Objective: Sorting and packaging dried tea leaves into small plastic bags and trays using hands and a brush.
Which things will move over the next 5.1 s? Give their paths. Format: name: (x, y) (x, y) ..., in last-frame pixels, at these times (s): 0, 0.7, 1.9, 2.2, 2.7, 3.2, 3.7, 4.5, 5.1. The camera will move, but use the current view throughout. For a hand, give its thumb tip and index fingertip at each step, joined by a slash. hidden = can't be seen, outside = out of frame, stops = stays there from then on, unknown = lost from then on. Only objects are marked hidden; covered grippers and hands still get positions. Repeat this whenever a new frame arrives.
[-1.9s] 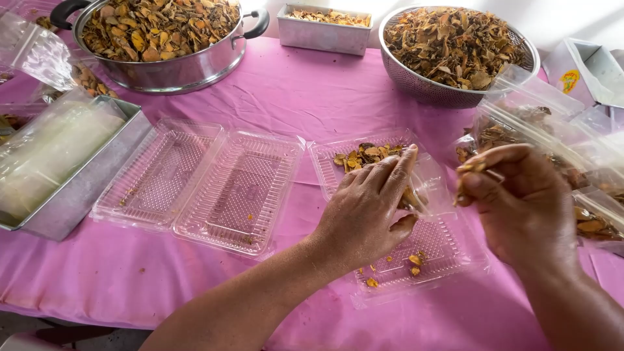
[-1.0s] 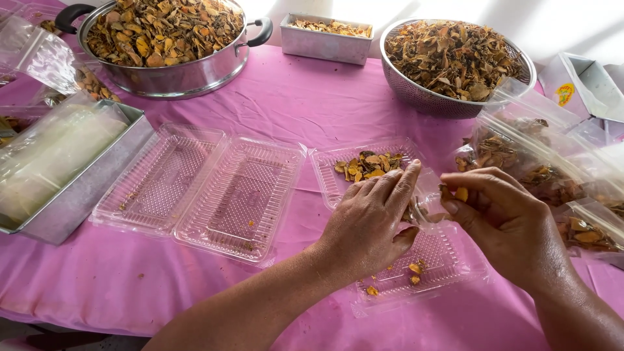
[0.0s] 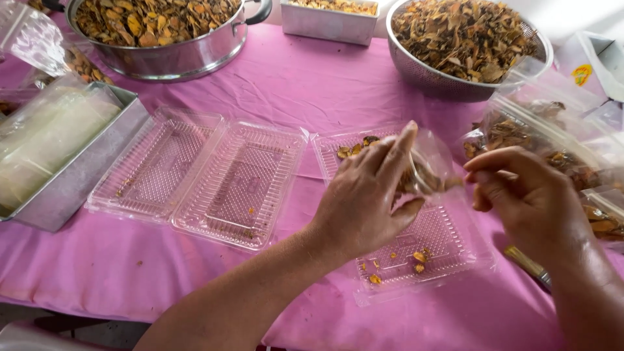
small clear zip bag of dried leaves: (426, 173) (431, 174) (429, 189) (432, 184) (439, 193) (426, 178) (430, 186) (415, 214) (421, 229)
left hand: (424, 204)/(411, 127) (424, 205)/(413, 130) (419, 219)/(427, 151) (422, 218)/(431, 149) (427, 221)/(437, 155) (419, 212)/(420, 138) (418, 181)/(410, 135) (415, 182)/(423, 175) (427, 206)/(433, 192)
right hand: (475, 180)/(468, 173) (424, 262)/(434, 264) (451, 221)/(427, 199) (452, 215)/(425, 191) (462, 224)/(430, 202) (459, 209)/(447, 189) (482, 193)/(468, 177) (470, 215)/(441, 196) (452, 242)/(429, 234)

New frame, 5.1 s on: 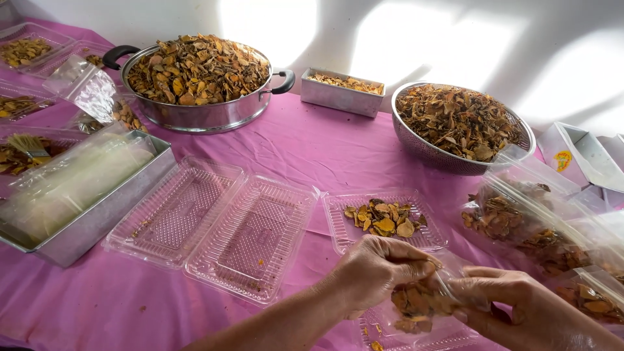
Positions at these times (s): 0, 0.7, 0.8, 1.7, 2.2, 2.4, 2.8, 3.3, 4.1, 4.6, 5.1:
small clear zip bag of dried leaves: (424, 295) (424, 295) (414, 307) (420, 293) (423, 278) (430, 290) (432, 291) (424, 295) (430, 286) (452, 254) (535, 257)
left hand: (430, 273)/(435, 259) (436, 276)/(444, 260) (437, 284)/(445, 273) (434, 278)/(437, 273) (423, 258)/(425, 245) (427, 265)/(429, 255) (426, 263)/(426, 253) (428, 273)/(437, 260) (429, 256)/(429, 254) (420, 253)/(421, 237) (412, 294)/(428, 266)
right hand: (455, 311)/(432, 302) (476, 319)/(448, 301) (455, 321)/(422, 313) (446, 325)/(406, 305) (461, 275)/(458, 266) (454, 273)/(454, 261) (459, 266)/(475, 239) (442, 281)/(435, 264) (466, 263)/(467, 260) (494, 250)/(491, 244) (556, 282)/(561, 257)

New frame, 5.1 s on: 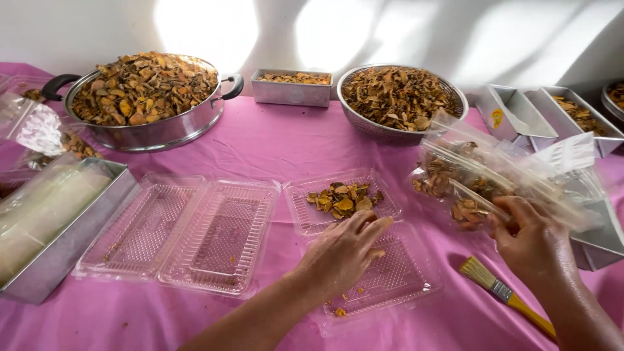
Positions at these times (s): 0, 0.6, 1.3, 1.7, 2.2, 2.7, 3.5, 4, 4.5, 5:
small clear zip bag of dried leaves: (475, 207) (488, 202) stops
clear plastic clamshell tray with dried leaves: (359, 240) (359, 240) (373, 242) (370, 263) (375, 285) (385, 291) (385, 277) (387, 278) (395, 275) (395, 275)
yellow-handled brush: (509, 297) (509, 297) (512, 274) (543, 285) (445, 327) (415, 349) (480, 287) (460, 227) (449, 219) (427, 246)
left hand: (375, 259)/(384, 232) (356, 228)/(366, 203) (318, 329)/(347, 316) (274, 327)/(314, 305) (260, 317)/(304, 299) outside/(363, 336) outside/(388, 339) (357, 340)/(396, 319) (379, 283)/(383, 292) (386, 227)/(391, 206)
right hand: (493, 224)/(494, 201) (523, 257)/(523, 243) (513, 287)/(504, 262) (523, 287)/(529, 262) (429, 330)/(413, 293) outside/(394, 314) (481, 281)/(453, 270) (448, 236)/(439, 210) (434, 225)/(428, 201) (418, 252)/(405, 225)

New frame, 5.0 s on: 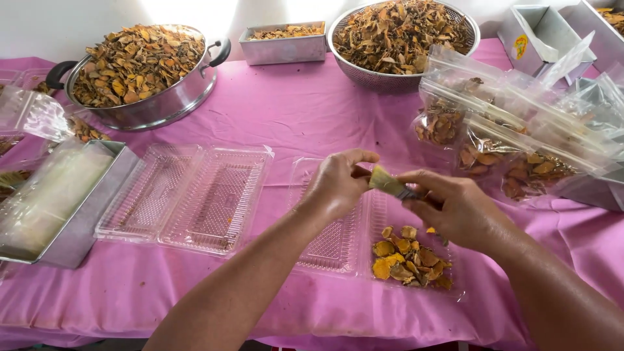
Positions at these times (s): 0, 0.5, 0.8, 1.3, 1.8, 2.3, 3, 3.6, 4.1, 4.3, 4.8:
yellow-handled brush: (419, 199) (462, 163) (463, 163) (465, 166) (483, 191) (492, 161) (448, 173) (444, 173) (503, 156) (475, 169) (528, 142)
small dried leaf piece: hidden (410, 190) (425, 185) (424, 200) stops
round dried leaf piece: hidden hidden hidden hidden (385, 188) (395, 192) (418, 193) (407, 201) (397, 208) stops
left hand: (377, 183)/(382, 161) (400, 187)/(400, 173) (394, 193)/(403, 200) (381, 234)/(400, 241) (384, 189)/(386, 184) (396, 192)/(396, 191) (404, 197)/(405, 193) (414, 229)/(423, 236) (403, 199)/(411, 186) (385, 180)/(387, 166) (396, 192)/(404, 195)
right hand: (410, 206)/(397, 179) (447, 165)/(447, 138) (447, 167)/(444, 141) (449, 167)/(450, 141) (479, 170)/(450, 164) (446, 176)/(435, 176) (429, 172)/(428, 158) (423, 173)/(422, 156) (460, 155)/(455, 144) (438, 172)/(427, 161) (490, 133)/(482, 127)

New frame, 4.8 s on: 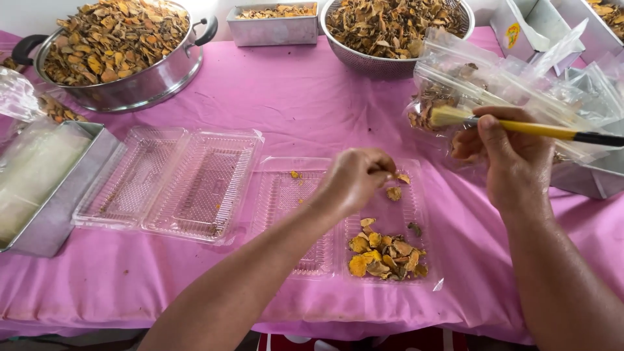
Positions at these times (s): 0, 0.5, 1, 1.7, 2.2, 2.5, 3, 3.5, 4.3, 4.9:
yellow-handled brush: (522, 128) (492, 142) (479, 160) (413, 176) (428, 166) (448, 153) (466, 152) (447, 172) (470, 150) (472, 152)
left hand: (388, 178)/(397, 181) (408, 240)/(414, 239) (378, 178)/(381, 173) (359, 191)/(372, 184) (342, 212)/(354, 217) (334, 215)/(355, 219) (355, 204)/(355, 206) (364, 188)/(368, 189) (397, 219)/(378, 219) (374, 186)/(377, 191)
right hand: (485, 119)/(477, 113) (453, 139)/(449, 129) (438, 169)/(426, 156) (389, 175)/(381, 151) (409, 179)/(407, 183) (424, 155)/(417, 153) (433, 151)/(422, 145) (417, 182)/(404, 166) (439, 150)/(433, 141) (440, 152)/(432, 140)

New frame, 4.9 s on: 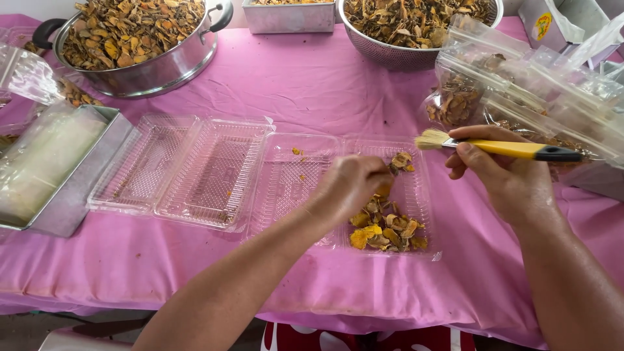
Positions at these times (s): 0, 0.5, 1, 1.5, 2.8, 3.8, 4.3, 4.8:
yellow-handled brush: (497, 147) (472, 175) (511, 142) (511, 143) (500, 162) (484, 189) (492, 159) (489, 162)
left hand: (390, 180)/(392, 185) (384, 172)/(385, 159) (381, 176)/(416, 142) (389, 207)/(393, 213) (368, 191)/(364, 202) (379, 176)/(378, 170) (392, 158)/(385, 178) (371, 194)/(373, 208)
right hand: (462, 146)/(454, 134) (436, 184)/(418, 168) (473, 140)/(465, 128) (473, 141)/(465, 129) (459, 164)/(448, 149) (444, 193)/(428, 175) (462, 153)/(451, 139) (459, 158)/(448, 143)

